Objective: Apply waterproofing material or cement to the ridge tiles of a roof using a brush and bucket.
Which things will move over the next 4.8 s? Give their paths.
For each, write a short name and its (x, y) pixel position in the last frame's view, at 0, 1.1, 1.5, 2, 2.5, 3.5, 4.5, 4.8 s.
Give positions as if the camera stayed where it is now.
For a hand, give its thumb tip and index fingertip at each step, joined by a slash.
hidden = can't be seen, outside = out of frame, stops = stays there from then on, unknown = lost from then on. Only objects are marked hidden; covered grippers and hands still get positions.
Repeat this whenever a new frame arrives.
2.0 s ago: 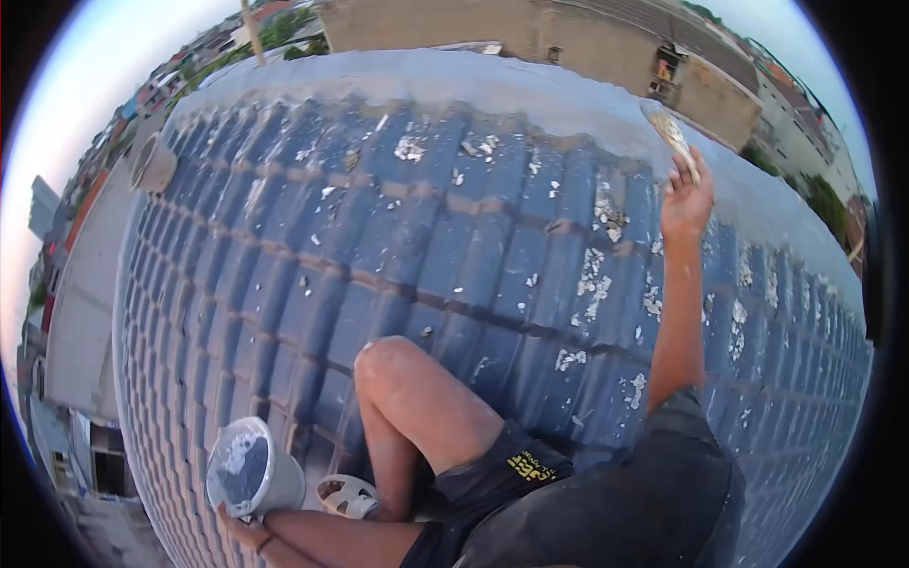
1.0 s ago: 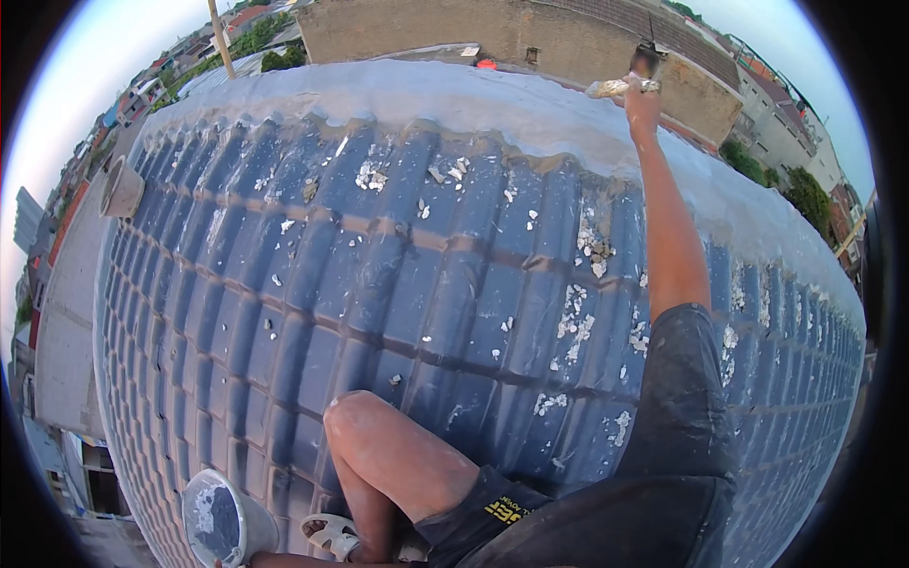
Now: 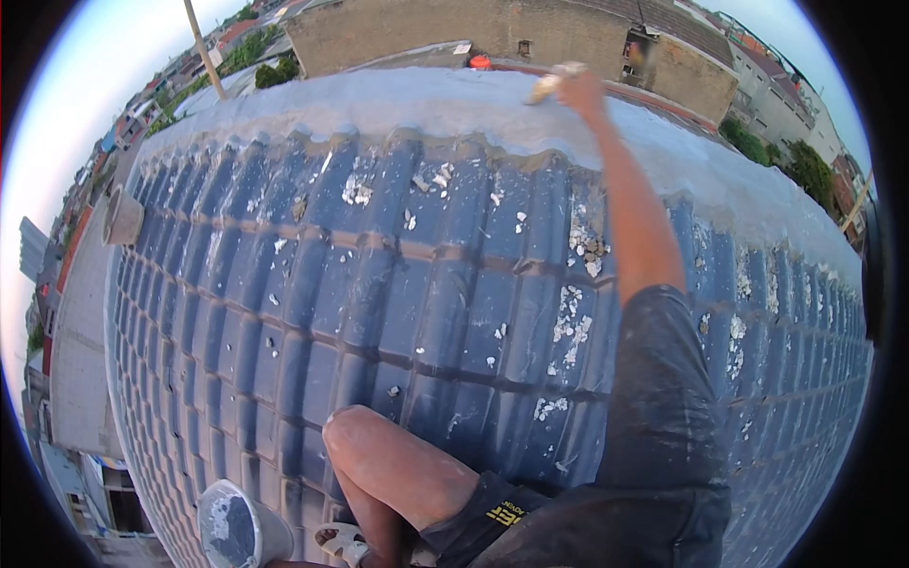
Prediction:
paintbrush: (548, 85) (378, 110) (400, 106) (430, 116) (441, 109) (335, 128) (306, 489) (298, 497)
white bucket of gray coating: (239, 530) (235, 560) outside outside (234, 561) (233, 537) (293, 527) (282, 517)
left hand: outside/(229, 567) outside outside outside outside (219, 567)/(212, 562) (258, 529)/(243, 510) (257, 539)/(246, 525)
right hand: (551, 72)/(557, 83) (381, 105)/(383, 102) (399, 118)/(406, 109) (430, 127)/(434, 122) (435, 116)/(437, 113) (345, 128)/(341, 118) (308, 496)/(297, 490) (284, 479)/(294, 479)

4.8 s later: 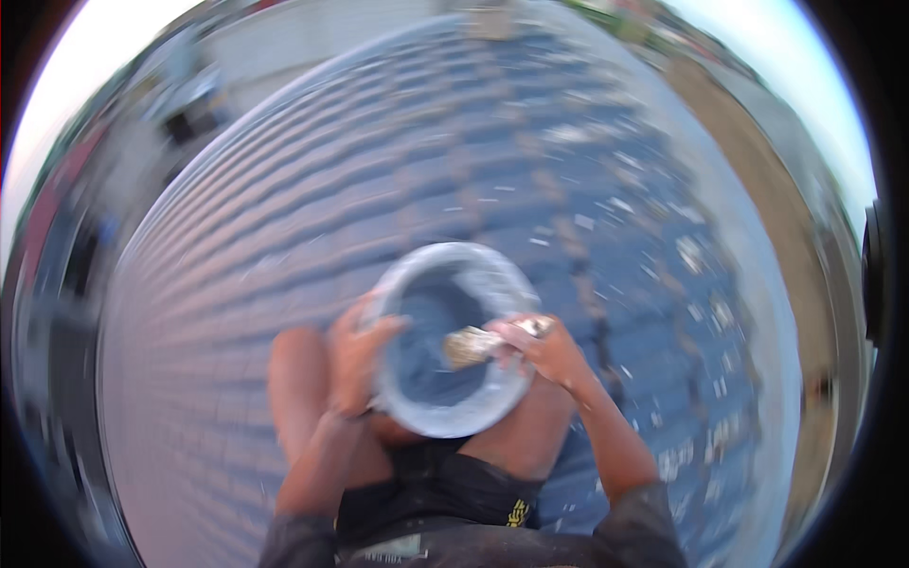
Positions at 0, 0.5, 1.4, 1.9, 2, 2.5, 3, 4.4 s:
paintbrush: (476, 344) (751, 252) (740, 233) (740, 195) (724, 197) (709, 183) (714, 196) (763, 319)
white bucket of gray coating: (452, 339) (400, 299) (425, 310) (423, 311) (427, 309) (423, 312) (421, 311) (406, 301)
left hand: (401, 320)/(397, 295) (335, 295)/(341, 288) (366, 299)/(368, 281) (371, 295)/(369, 275) (373, 292)/(371, 273) (366, 295)/(363, 278) (369, 291)/(367, 273) (343, 280)/(348, 284)
right hand: (501, 326)/(490, 331) (759, 256)/(757, 253) (740, 216)/(745, 220) (738, 198)/(743, 202) (721, 195)/(726, 198) (708, 182)/(710, 184) (721, 190)/(724, 193) (765, 329)/(767, 324)

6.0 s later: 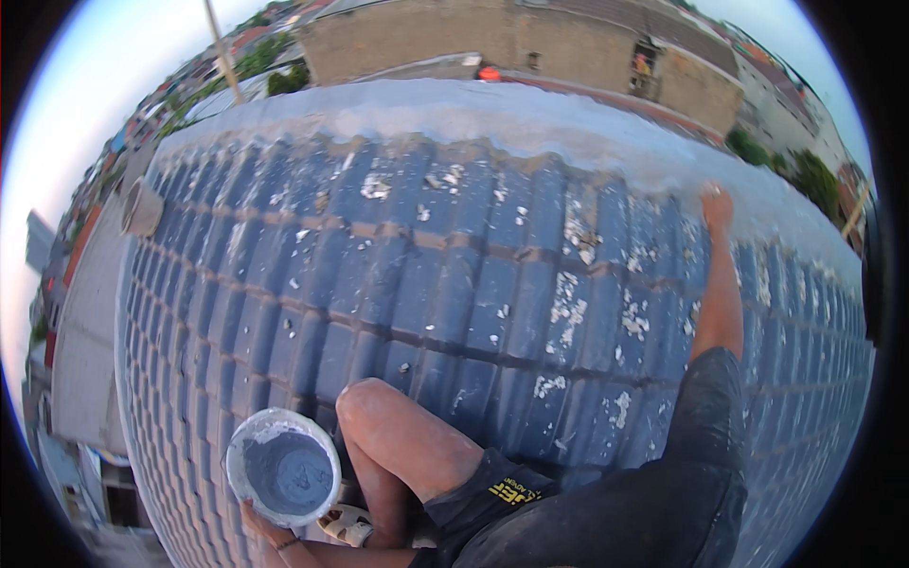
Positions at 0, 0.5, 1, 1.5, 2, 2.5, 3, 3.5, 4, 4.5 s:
paintbrush: (707, 192) (543, 134) (279, 422) (298, 461) (305, 462) (305, 462) (285, 443) (261, 446) outside outside
white bucket of gray coating: (284, 467) (289, 463) (295, 463) (295, 474) (294, 473) (290, 474) (265, 471) (265, 463) (276, 475) (271, 470)
left hand: (244, 506)/(251, 499) (248, 496)/(256, 495) (262, 495)/(256, 486) (266, 485)/(261, 485) (263, 492)/(266, 492) (265, 493)/(266, 491) (252, 503)/(255, 503) (259, 503)/(265, 505) (269, 494)/(277, 498) (264, 490)/(272, 493)
right hand: (699, 189)/(701, 184) (548, 140)/(544, 138) (291, 407)/(289, 408) (302, 443)/(307, 446) (309, 453)/(311, 454) (307, 446)/(309, 449) (304, 417)/(299, 423) (296, 465)/(283, 456) outside outside

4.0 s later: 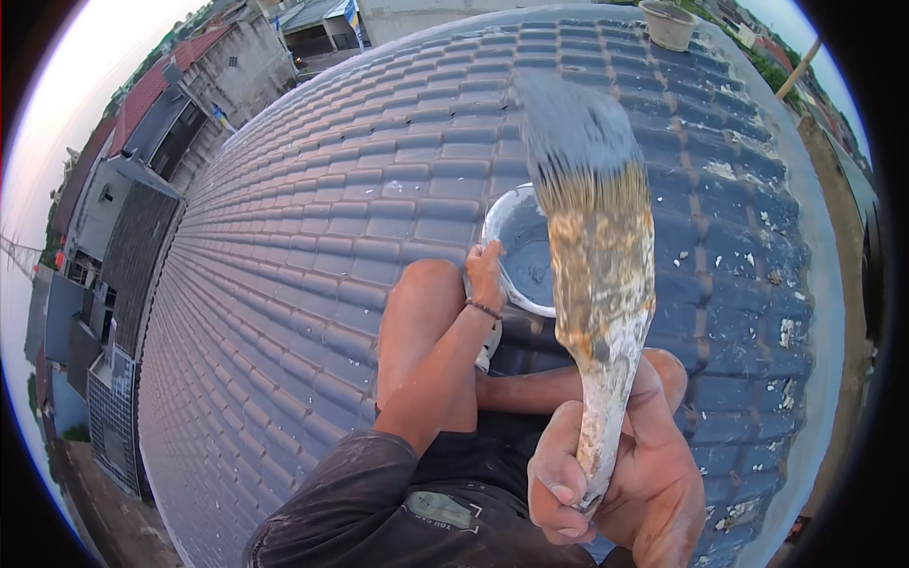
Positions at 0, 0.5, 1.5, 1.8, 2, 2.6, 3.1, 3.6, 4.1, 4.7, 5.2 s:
paintbrush: (601, 284) (588, 285) (721, 313) (716, 297) (728, 291) (722, 296) (720, 292) (709, 289) (707, 292) (707, 299) (701, 297)
white bucket of gray coating: (525, 251) (536, 249) (568, 259) (563, 258) (561, 252) (557, 215) (553, 215) (542, 215) (566, 180) (659, 111) (670, 119)
left hand: (497, 242)/(493, 251) (508, 240)/(506, 248) (528, 257)/(520, 253) (528, 252)/(519, 253) (521, 251)/(514, 254) (513, 235)/(514, 243) (509, 236)/(512, 245) (501, 235)/(505, 240) (509, 196)/(511, 202) (630, 118)/(625, 122) (637, 115)/(634, 118)
right hand: outside/(586, 337) (664, 550)/(586, 323) (710, 336)/(714, 339) (706, 318)/(711, 324) (713, 311)/(717, 320) (709, 314)/(714, 324) (708, 312)/(712, 321) (699, 309)/(703, 316) (700, 311)/(704, 320) (697, 317)/(702, 326) (693, 316)/(698, 324)

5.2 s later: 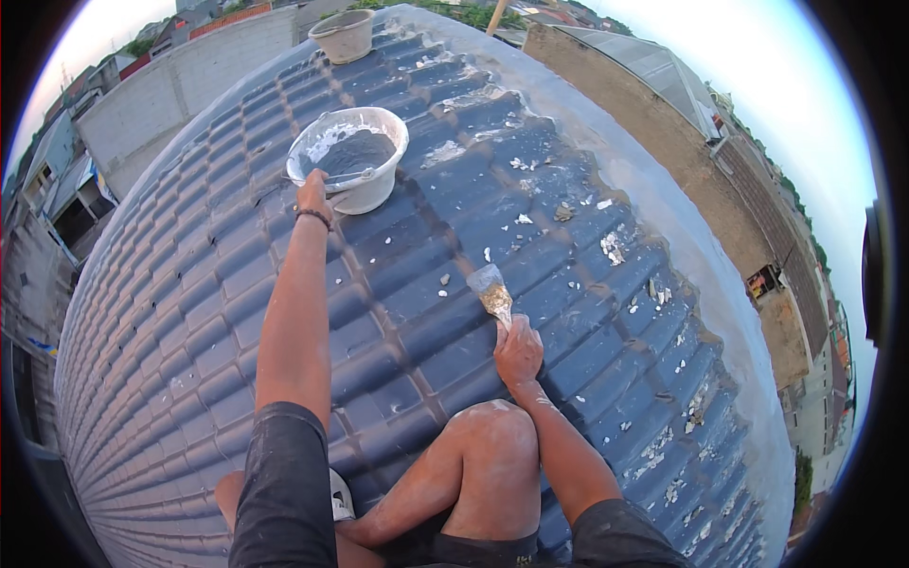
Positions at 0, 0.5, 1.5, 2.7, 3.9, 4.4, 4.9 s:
paintbrush: (496, 300) (487, 299) (453, 306) (465, 337) (472, 377) stops
left hand: (323, 170)/(325, 173) (307, 160)/(292, 186) (219, 497)/(215, 497) (239, 290)/(230, 300) (244, 288)/(225, 313) (242, 293)/(224, 318) (244, 296)/(224, 319)
right hand: (500, 323)/(512, 324) (494, 322)/(505, 325) (460, 332)/(472, 325) (465, 354)/(474, 352) (467, 381)/(483, 390) stops

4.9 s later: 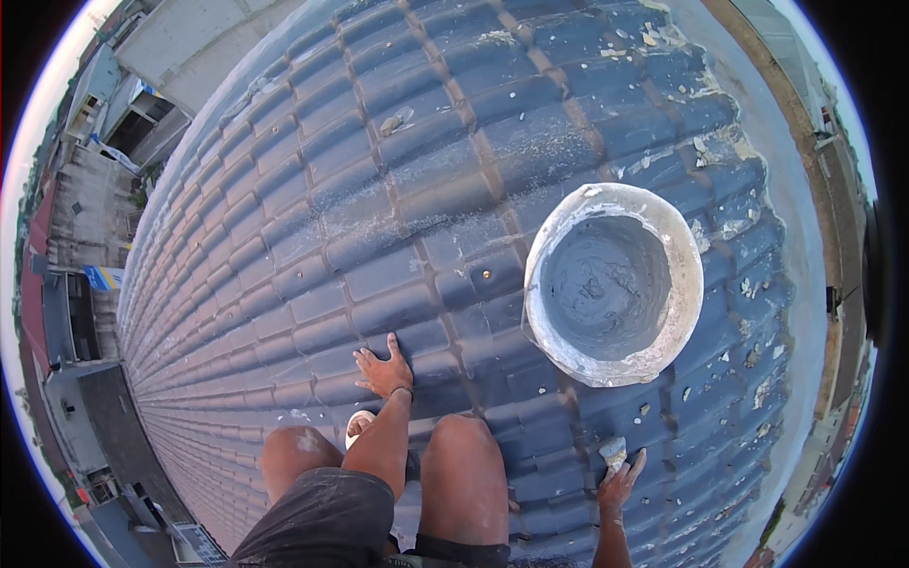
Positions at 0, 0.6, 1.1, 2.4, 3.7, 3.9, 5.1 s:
paintbrush: (615, 457) (629, 450) (513, 400) (429, 131) (459, 124) (469, 121) (680, 331)
right hand: (614, 464)/(621, 467) (622, 461)/(634, 452) (498, 404)/(511, 388) (416, 159)/(431, 155) (456, 153)/(475, 153) (461, 153)/(478, 153) (714, 366)/(709, 357)

